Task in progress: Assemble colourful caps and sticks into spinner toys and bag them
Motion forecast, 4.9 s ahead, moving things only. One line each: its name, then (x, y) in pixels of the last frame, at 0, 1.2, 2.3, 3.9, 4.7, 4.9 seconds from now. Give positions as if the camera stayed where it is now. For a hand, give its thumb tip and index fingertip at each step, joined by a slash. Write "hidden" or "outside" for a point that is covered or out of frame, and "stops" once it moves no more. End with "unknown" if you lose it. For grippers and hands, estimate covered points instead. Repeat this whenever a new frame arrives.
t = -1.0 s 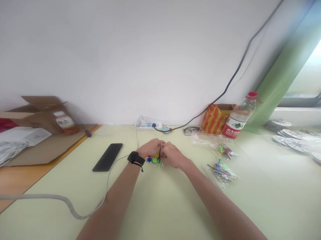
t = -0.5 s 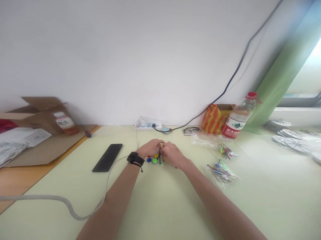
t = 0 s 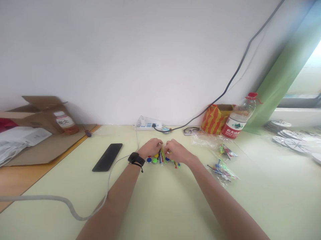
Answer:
small clear plastic bag: (226, 152) (226, 152) (226, 152) (222, 151) (205, 142) (201, 140)
left hand: (161, 146)/(163, 146) (162, 147)/(160, 148) (168, 129)/(173, 133) (168, 113)/(167, 126) (178, 131)/(177, 130) (187, 139)/(183, 133)
right hand: (168, 155)/(166, 157) (169, 161)/(163, 164) (182, 145)/(182, 142) (219, 148)/(223, 143) unknown

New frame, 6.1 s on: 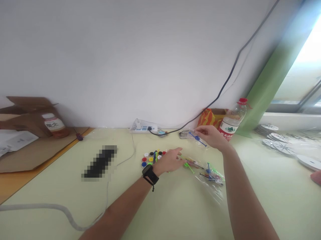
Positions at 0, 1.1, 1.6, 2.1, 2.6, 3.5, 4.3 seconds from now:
clear bag of spinner parts: (212, 177) (212, 177) (212, 177) (221, 173) (233, 165) stops
blue stick: (198, 139) hidden hidden hidden (195, 160) (189, 154) (184, 156)
left hand: (187, 162)/(184, 150) (189, 167)/(192, 165) (188, 167)/(191, 166) (193, 168)/(193, 164) (199, 163)/(196, 166) (191, 149)/(193, 155) (186, 158)/(185, 156)
right hand: (195, 133)/(194, 135) (206, 135)/(204, 132) (192, 146)/(190, 148) (214, 172)/(208, 162) (195, 148)/(190, 150) (190, 153)/(188, 150) (184, 157)/(183, 156)

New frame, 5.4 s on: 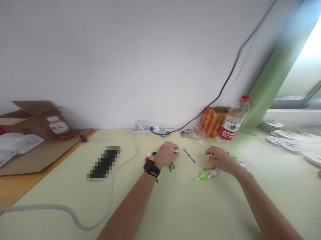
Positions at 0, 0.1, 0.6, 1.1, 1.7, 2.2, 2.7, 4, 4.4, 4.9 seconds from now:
yellow stick: (211, 156) (212, 157) (200, 154) (191, 155) (196, 149) (193, 153) stops
yellow cap: (212, 155) (213, 156) (202, 154) (191, 154) (179, 154) stops
black stick: hidden hidden hidden hidden (194, 160) (199, 155) (191, 159) (196, 162) stops
black cap: hidden hidden hidden hidden hidden (200, 155) (189, 154) (175, 157) hidden hidden
green stick: (203, 176) (203, 176) (203, 176) (203, 176) (203, 176) (203, 176) (203, 176) (195, 159) (193, 155) (203, 152)
green cap: (203, 176) (203, 176) (203, 176) (203, 176) (203, 176) (203, 176) (203, 176) (196, 160) (191, 155) (186, 162)
left hand: (178, 154)/(179, 152) (179, 152)/(179, 151) (190, 158)/(191, 149) (192, 157)/(194, 154) (183, 156)/(183, 157) (183, 158)/(187, 152) (193, 156)/(195, 158) (178, 159)/(178, 155) (195, 161)/(195, 154) (190, 168)/(189, 165)
right hand: (213, 160)/(207, 158) (215, 159)/(209, 157) (198, 153)/(201, 153) (193, 155)/(191, 152) (197, 154)/(194, 149) (197, 153)/(195, 151) (191, 156)/(189, 155) (196, 161)/(199, 164) (194, 158)/(195, 158) (201, 154)/(198, 150)

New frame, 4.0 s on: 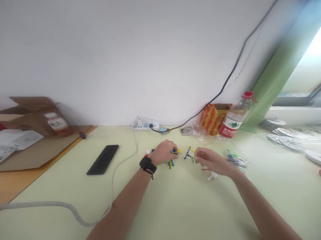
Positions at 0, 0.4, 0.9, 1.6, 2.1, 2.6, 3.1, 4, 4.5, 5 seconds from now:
green stick: (195, 157) (192, 153) (203, 149) (198, 155) stops
green cap: (196, 158) (190, 153) (186, 159) (180, 156) hidden hidden hidden hidden hidden (179, 156)
red stick: (206, 169) (206, 169) (206, 169) (207, 169) (208, 153) (196, 145) (196, 146) (196, 151) (197, 151) (200, 160)
red cap: hidden hidden hidden (212, 167) (208, 150) (195, 147) (195, 149) (192, 152) (184, 162) (176, 160)
left hand: (178, 157)/(178, 152) (194, 159)/(195, 152) (189, 166)/(189, 162) (183, 160)/(183, 153) (189, 151)/(190, 146) (198, 150)/(199, 146) (198, 151)/(198, 150) (197, 157)/(196, 156) (185, 169)/(186, 168) (178, 164)/(181, 157)
right hand: (195, 159)/(199, 161) (194, 155)/(195, 155) (201, 151)/(198, 147) (211, 171)/(211, 168) (207, 148)/(205, 148) (198, 145)/(195, 148) (197, 150)/(193, 146) (195, 153)/(193, 153) (200, 154)/(195, 148) (217, 179)/(213, 173)

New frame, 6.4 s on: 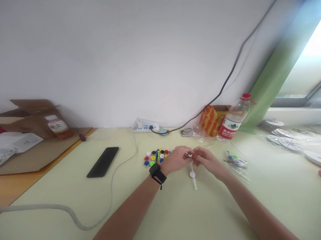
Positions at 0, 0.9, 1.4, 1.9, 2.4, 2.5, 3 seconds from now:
white stick: (194, 177) (197, 150) (195, 151) (196, 154) (198, 153) (197, 153) (194, 156)
white cap: (193, 175) (196, 151) (194, 152) (193, 154) (192, 173) (188, 174) (184, 167)
left hand: (193, 160)/(197, 158) (197, 157)/(195, 147) (194, 156)/(196, 152) (195, 160)/(195, 159) (193, 178)/(193, 175) (190, 179)/(190, 176) (186, 174)/(186, 167)
right hand: (192, 157)/(193, 157) (198, 148)/(197, 150) (195, 153)/(195, 153) (194, 158)/(194, 158) (197, 152)/(196, 157) (197, 154)/(196, 159) (194, 161)/(193, 157)

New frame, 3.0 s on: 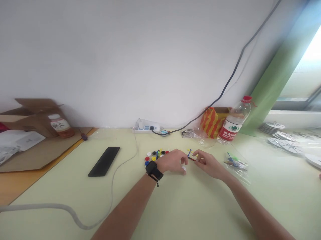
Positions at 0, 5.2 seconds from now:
white stick: (195, 157) (193, 172)

